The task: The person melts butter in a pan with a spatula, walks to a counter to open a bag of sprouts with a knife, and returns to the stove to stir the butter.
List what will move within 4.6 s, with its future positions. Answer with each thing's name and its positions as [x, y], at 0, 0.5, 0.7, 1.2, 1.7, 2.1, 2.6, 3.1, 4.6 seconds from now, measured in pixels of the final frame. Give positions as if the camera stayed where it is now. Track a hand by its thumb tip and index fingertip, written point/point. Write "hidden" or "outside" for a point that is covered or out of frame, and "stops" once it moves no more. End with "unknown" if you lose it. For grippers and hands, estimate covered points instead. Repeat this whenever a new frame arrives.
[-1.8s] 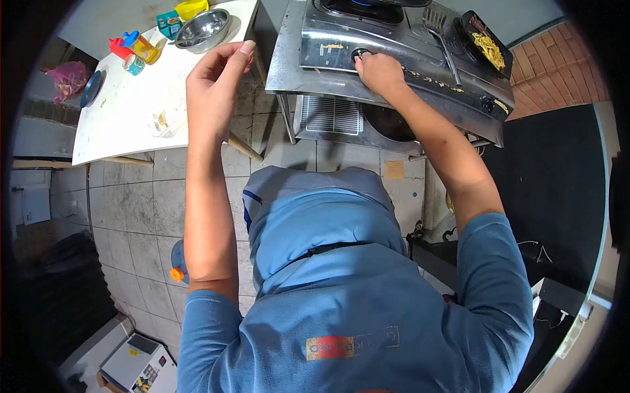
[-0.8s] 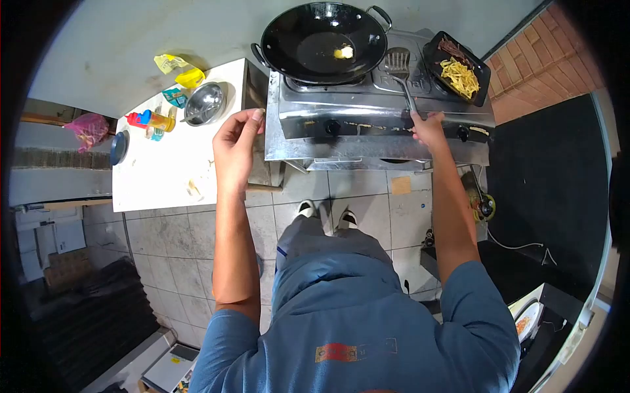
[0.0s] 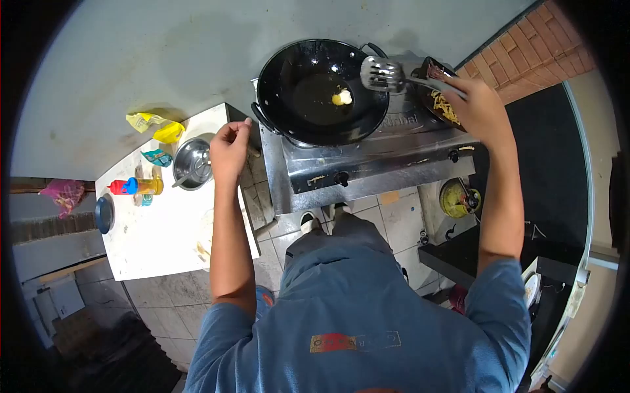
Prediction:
metal slotted spatula: [406, 79] [370, 75] [361, 81] [359, 78] [364, 75] [362, 76] [365, 80] [369, 75] [358, 70]
right hand: [449, 90]/[450, 80] [375, 50]/[371, 48] [367, 51]/[364, 50] [369, 50]/[363, 47] [380, 48]/[370, 43] [378, 51]/[368, 44] [384, 58]/[373, 52] [388, 51]/[385, 50] [375, 49]/[370, 47]

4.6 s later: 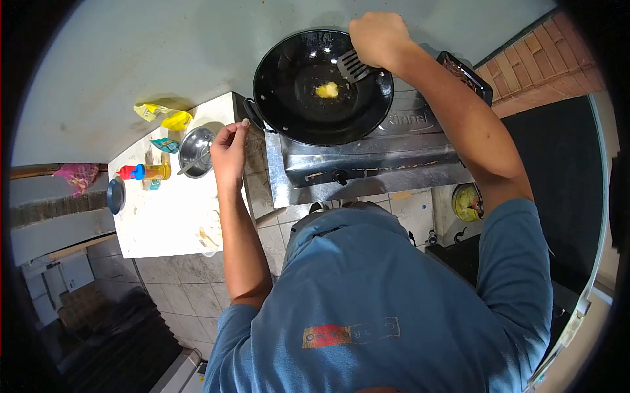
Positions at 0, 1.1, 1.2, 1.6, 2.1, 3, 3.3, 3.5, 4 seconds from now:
metal slotted spatula: [357, 65] [347, 68] [344, 67] [350, 53] [347, 44] [344, 43] [350, 38] [352, 37] [360, 56]
right hand: [372, 43]/[369, 40] [354, 45]/[351, 45] [352, 46]/[350, 46] [360, 34]/[359, 33] [368, 34]/[366, 33] [363, 35]/[362, 35] [372, 32]/[371, 32] [374, 29]/[374, 29] [372, 36]/[371, 33]

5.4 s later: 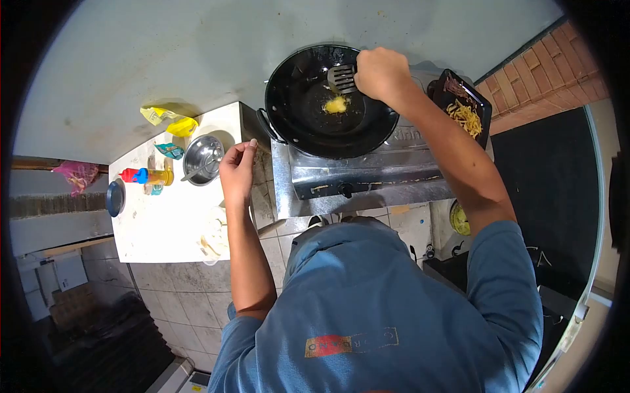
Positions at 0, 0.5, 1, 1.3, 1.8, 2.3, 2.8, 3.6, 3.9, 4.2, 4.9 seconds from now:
metal slotted spatula: [348, 79] [336, 88] [333, 104] [350, 98] [350, 106] [355, 105] [360, 99] [349, 114] [340, 115] [338, 110] [342, 124]
right hand: [366, 74]/[370, 72] [356, 83]/[360, 81] [360, 102]/[364, 98] [379, 103]/[379, 96] [378, 113]/[380, 109] [389, 110]/[390, 103] [391, 104]/[392, 98] [382, 117]/[379, 108] [377, 115]/[373, 104] [374, 107]/[372, 98] [386, 108]/[382, 104]

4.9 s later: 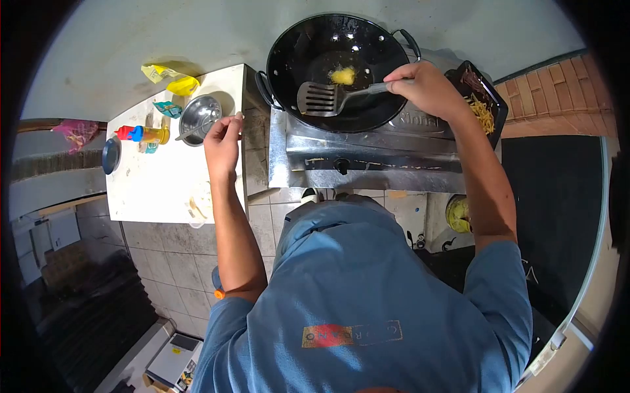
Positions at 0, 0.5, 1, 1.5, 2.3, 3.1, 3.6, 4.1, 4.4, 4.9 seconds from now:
metal slotted spatula: [345, 96] [358, 71] [356, 79] [350, 82] [344, 87] [353, 84] [351, 93] [345, 103] [337, 90] [193, 81]
left hand: [239, 114]/[242, 119] [238, 125]/[240, 131] [238, 125]/[241, 131] [239, 124]/[243, 129] [239, 121]/[241, 125] [239, 118]/[241, 123] [240, 118]/[242, 122] [225, 121]/[228, 125] [212, 126]/[216, 131] [163, 171]/[169, 172]
right hand: [395, 86]/[392, 81] [405, 67]/[405, 60] [392, 81]/[389, 72] [386, 85]/[385, 77] [385, 87]/[385, 80] [394, 88]/[395, 81] [394, 93]/[395, 86] [397, 82]/[396, 82] [395, 72]/[393, 73] [214, 65]/[224, 55]

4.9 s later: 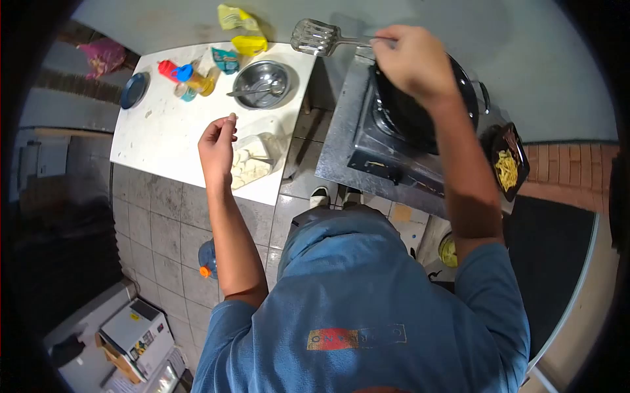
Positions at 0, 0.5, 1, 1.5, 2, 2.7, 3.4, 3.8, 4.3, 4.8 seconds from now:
metal slotted spatula: [340, 40] [276, 60] [273, 66] [417, 63] [482, 108] [451, 109] [461, 95] [451, 83] [463, 85] [475, 115]
lump of yellow butter: [423, 100] [423, 100] [423, 100] [423, 100] [423, 100] [413, 93] [418, 92] [417, 95] [439, 98] [444, 99]
left hand: [232, 117]/[235, 121] [202, 146]/[206, 150] [204, 144]/[208, 148] [266, 95]/[268, 100] [352, 74]/[347, 80] [346, 72]/[342, 78] [339, 78]/[335, 82] [338, 81]/[335, 86] [336, 82]/[334, 89] [346, 81]/[343, 86]
right hand: [379, 42]/[382, 38] [300, 82]/[295, 67] [299, 92]/[293, 76] [456, 109]/[457, 104] [495, 115]/[497, 117] [483, 106]/[481, 103] [484, 90]/[484, 91] [470, 87]/[474, 90] [479, 90]/[481, 91] [490, 110]/[494, 113]

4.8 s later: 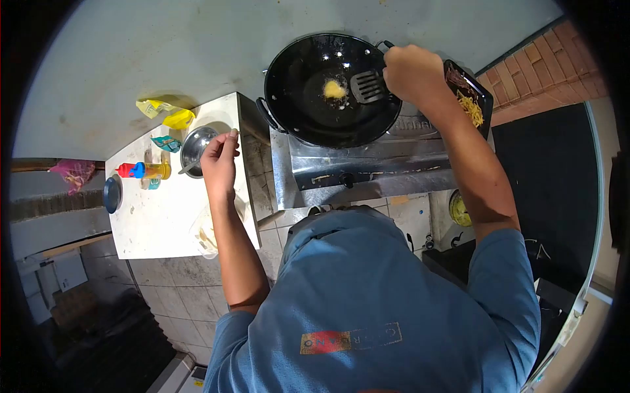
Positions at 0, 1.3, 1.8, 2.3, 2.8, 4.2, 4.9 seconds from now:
metal slotted spatula: [377, 84] [360, 94] [361, 99] [373, 107] [356, 117] [198, 148] [191, 152]
right hand: [389, 69]/[398, 69] [393, 98]/[390, 86] [400, 114]/[392, 98] [409, 111]/[406, 102] [390, 95]/[394, 92] [216, 157]/[215, 147] [212, 168]/[210, 156]

